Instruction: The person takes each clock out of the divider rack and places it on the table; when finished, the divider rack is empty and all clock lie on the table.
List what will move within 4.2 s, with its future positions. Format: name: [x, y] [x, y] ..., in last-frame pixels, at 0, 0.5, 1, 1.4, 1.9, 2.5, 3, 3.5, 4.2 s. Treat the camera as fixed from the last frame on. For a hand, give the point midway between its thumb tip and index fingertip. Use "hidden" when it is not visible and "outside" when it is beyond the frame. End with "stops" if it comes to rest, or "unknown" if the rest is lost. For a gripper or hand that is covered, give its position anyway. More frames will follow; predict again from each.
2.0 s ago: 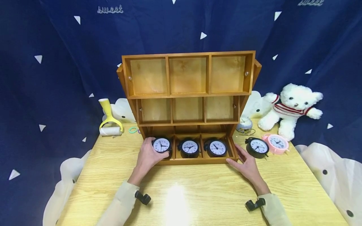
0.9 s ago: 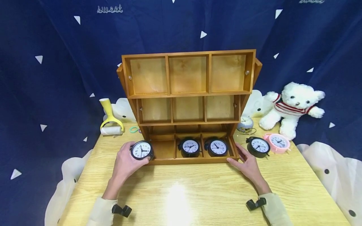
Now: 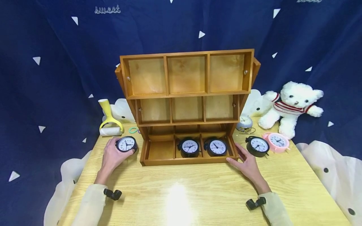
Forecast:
left hand: [128, 145] [129, 144] [126, 141] [129, 141] [152, 145] [170, 146] [186, 145] [191, 146] [193, 148]

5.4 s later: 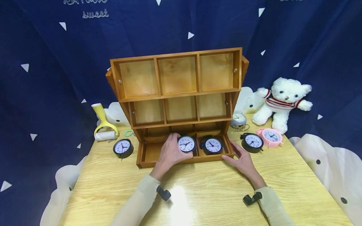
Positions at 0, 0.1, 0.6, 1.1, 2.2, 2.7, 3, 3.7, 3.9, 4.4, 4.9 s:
black round alarm clock: [186, 145] [185, 144] [176, 147] [169, 150] [129, 162] [109, 156] [100, 155] stops
left hand: [187, 145] [187, 145] [178, 147] [170, 151] [130, 163] [111, 157] [102, 155] [101, 158] [101, 159] [98, 155] [114, 145]

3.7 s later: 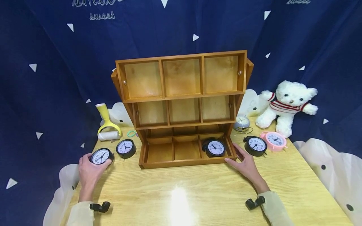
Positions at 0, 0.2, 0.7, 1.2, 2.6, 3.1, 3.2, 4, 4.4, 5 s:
left hand: [103, 158] [104, 158] [101, 155] [117, 145] [205, 145] [211, 146] [212, 146] [217, 148] stops

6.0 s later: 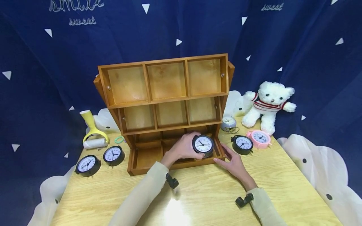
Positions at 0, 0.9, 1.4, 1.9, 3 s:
black round alarm clock: [203, 145] [180, 151] [160, 156] [137, 163] [105, 180]
left hand: [203, 145] [181, 152] [162, 157] [138, 164] [106, 180]

